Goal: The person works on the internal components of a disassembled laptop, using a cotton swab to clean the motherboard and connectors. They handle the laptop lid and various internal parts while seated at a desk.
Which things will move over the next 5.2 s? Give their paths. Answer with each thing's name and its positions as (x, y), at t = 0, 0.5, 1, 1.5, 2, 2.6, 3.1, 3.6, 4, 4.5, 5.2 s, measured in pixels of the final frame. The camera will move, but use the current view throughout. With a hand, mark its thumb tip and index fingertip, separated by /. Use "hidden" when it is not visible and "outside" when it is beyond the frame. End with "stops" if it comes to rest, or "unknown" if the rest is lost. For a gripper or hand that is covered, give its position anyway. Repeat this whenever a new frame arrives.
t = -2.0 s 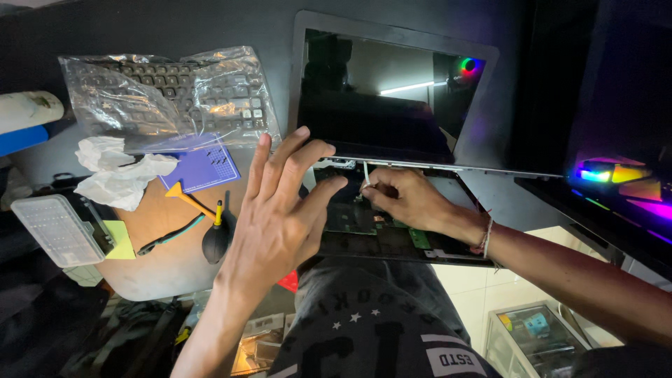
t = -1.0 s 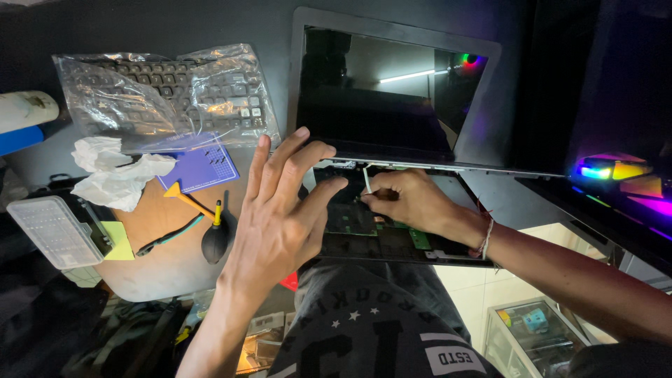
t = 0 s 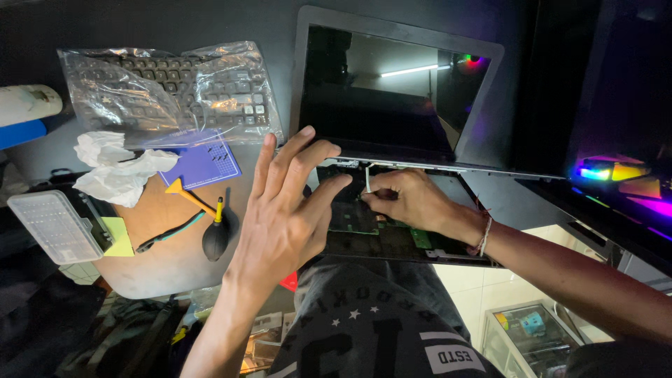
grey laptop screen and keyboard assembly: (388, 114) (388, 114) (388, 114) (386, 114) (388, 113) (393, 110) (396, 125) (403, 155) (375, 204) (356, 272) (347, 294)
thin white ribbon cable: (368, 178) (367, 179) (374, 173) (370, 172) (369, 175) (368, 168) (366, 181) (364, 196) hidden hidden hidden
left hand: (316, 193)/(345, 180) (316, 191)/(345, 179) (316, 189)/(345, 178) (316, 191)/(345, 177) (317, 186)/(341, 179) (319, 169)/(347, 167) (340, 202)/(350, 191) (330, 226)/(347, 217) (316, 248)/(338, 241) (316, 292)/(321, 287) (303, 290)/(322, 292)
right hand: (366, 197)/(372, 203) (362, 197)/(379, 205) (369, 197)/(362, 196) (367, 192)/(365, 196) (366, 194)/(366, 195) (367, 189)/(369, 199) (368, 201)/(373, 211) (366, 211)/(362, 214) (372, 208)/(370, 200) (394, 201)/(393, 191) (356, 234)/(359, 227)

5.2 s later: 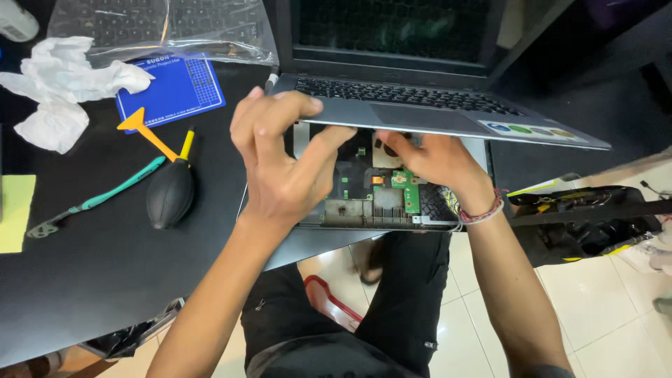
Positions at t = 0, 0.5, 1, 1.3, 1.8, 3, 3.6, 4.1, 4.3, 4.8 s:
grey laptop screen and keyboard assembly: (394, 89) (401, 87) (399, 101) (397, 100) (396, 104) (388, 101) (382, 108) (380, 110) (383, 108) (387, 109)
left hand: (313, 117)/(348, 129) (353, 146)/(369, 139) (366, 145)/(368, 156) (369, 137)/(361, 151) (375, 130)/(347, 160) (374, 130)/(357, 156) (377, 131)/(357, 160) (373, 133)/(346, 157) (371, 137)/(365, 138) (373, 141)/(363, 140)
right hand: (383, 130)/(385, 139) (384, 130)/(383, 124) (388, 150)/(385, 140) (379, 145)/(381, 132) (371, 152)/(371, 146) (371, 148)/(370, 145) (368, 151)/(371, 149) (371, 152)/(390, 164) (373, 152)/(388, 163) (369, 151)/(387, 176)

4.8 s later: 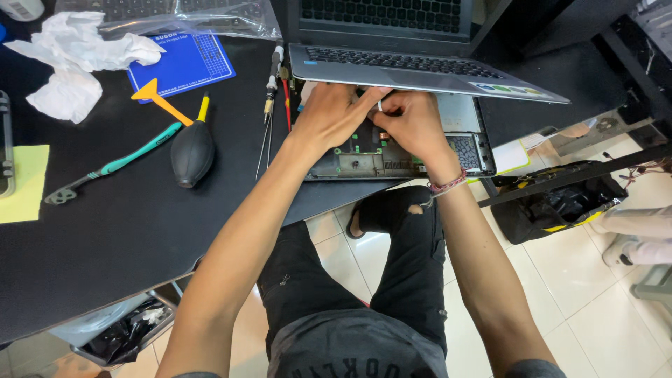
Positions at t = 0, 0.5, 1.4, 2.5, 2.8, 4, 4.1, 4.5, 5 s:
left hand: (387, 83)/(371, 95) (385, 82)/(376, 92) (386, 80)/(357, 112) (387, 92)/(377, 95) (387, 87)/(373, 94) (387, 73)/(362, 95) (389, 74)/(363, 96) (389, 76)/(366, 98) (382, 84)/(369, 95)
right hand: (374, 112)/(393, 132) (384, 119)/(378, 112) (372, 115)/(376, 117) (384, 117)/(372, 117) (387, 113)/(377, 110) (373, 120)/(372, 119) (372, 120)/(373, 121) (371, 120)/(373, 122) (377, 119)/(378, 113)

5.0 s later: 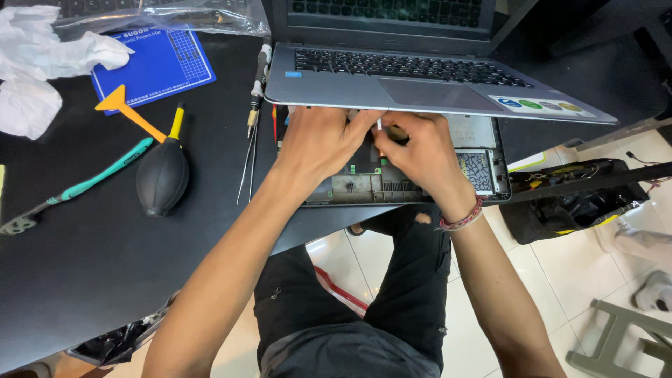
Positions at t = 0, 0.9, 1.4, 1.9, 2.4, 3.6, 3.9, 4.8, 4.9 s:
left hand: (379, 104)/(366, 110) (381, 88)/(355, 114) (386, 87)/(358, 114) (386, 87)/(359, 110) (384, 90)/(361, 106) (379, 93)/(377, 85) (381, 93)/(368, 107) stops
right hand: (376, 132)/(377, 125) (376, 125)/(381, 125) (390, 126)/(383, 131) (385, 126)/(375, 131) (371, 122)/(379, 124) (377, 114)/(373, 102) (375, 134)/(379, 132) stops

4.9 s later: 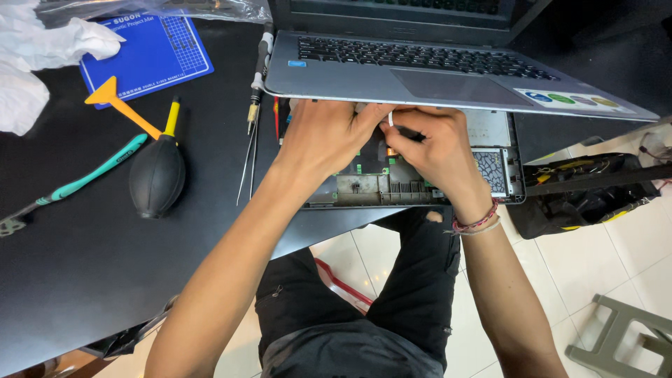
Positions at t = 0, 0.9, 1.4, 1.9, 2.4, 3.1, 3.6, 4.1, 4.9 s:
grey laptop screen and keyboard assembly: (414, 56) (415, 56) (415, 55) (415, 54) (417, 72) (425, 52) (429, 48) stops
thin white ribbon cable: (391, 119) (383, 119) hidden hidden hidden (376, 118) (381, 116) (384, 118) (390, 121)
left hand: (391, 91)/(372, 101) (391, 92)/(374, 100) (389, 100)/(374, 98) (388, 96)/(379, 96) (373, 164)/(393, 177) (348, 119)/(350, 118) (377, 118)/(376, 95) (383, 110)/(388, 96) (401, 134)/(405, 132)
right hand: (384, 126)/(386, 135) (378, 123)/(385, 127) (379, 119)/(384, 121) (385, 127)/(383, 119) (511, 170)/(469, 167) (520, 117)/(489, 129) (528, 112)/(484, 127) (525, 111)/(482, 125) (526, 112)/(476, 124)

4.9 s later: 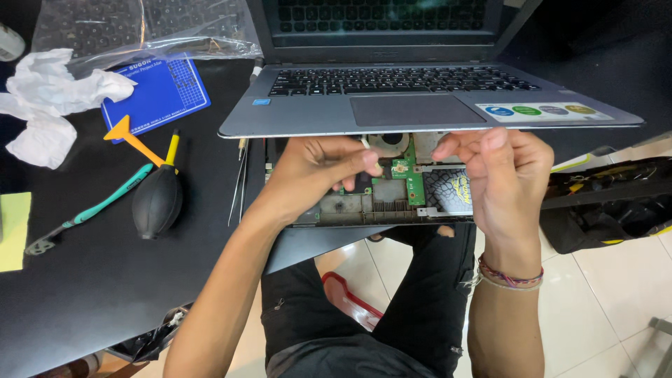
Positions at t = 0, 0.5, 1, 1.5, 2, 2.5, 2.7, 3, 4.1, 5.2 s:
grey laptop screen and keyboard assembly: (397, 77) (397, 78) (398, 80) (397, 83) (398, 88) (396, 92) (397, 92) (396, 95) (390, 108) (382, 91)
left hand: (374, 156)/(382, 153) (340, 141)/(345, 128) (347, 137)/(349, 129) (348, 146)/(348, 137) (382, 207)/(381, 186) (379, 204)/(379, 189) (357, 184)/(350, 200) (350, 178)/(341, 189) (332, 221)/(324, 239) (364, 180)/(353, 202)
right hand: (492, 131)/(452, 142) (486, 138)/(446, 150) (500, 143)/(432, 150) (495, 155)/(428, 163) (492, 173)/(392, 178) (487, 179)/(402, 189) (482, 177)/(413, 181) (476, 184)/(428, 188) (446, 210)/(412, 213) (418, 193)/(410, 189)

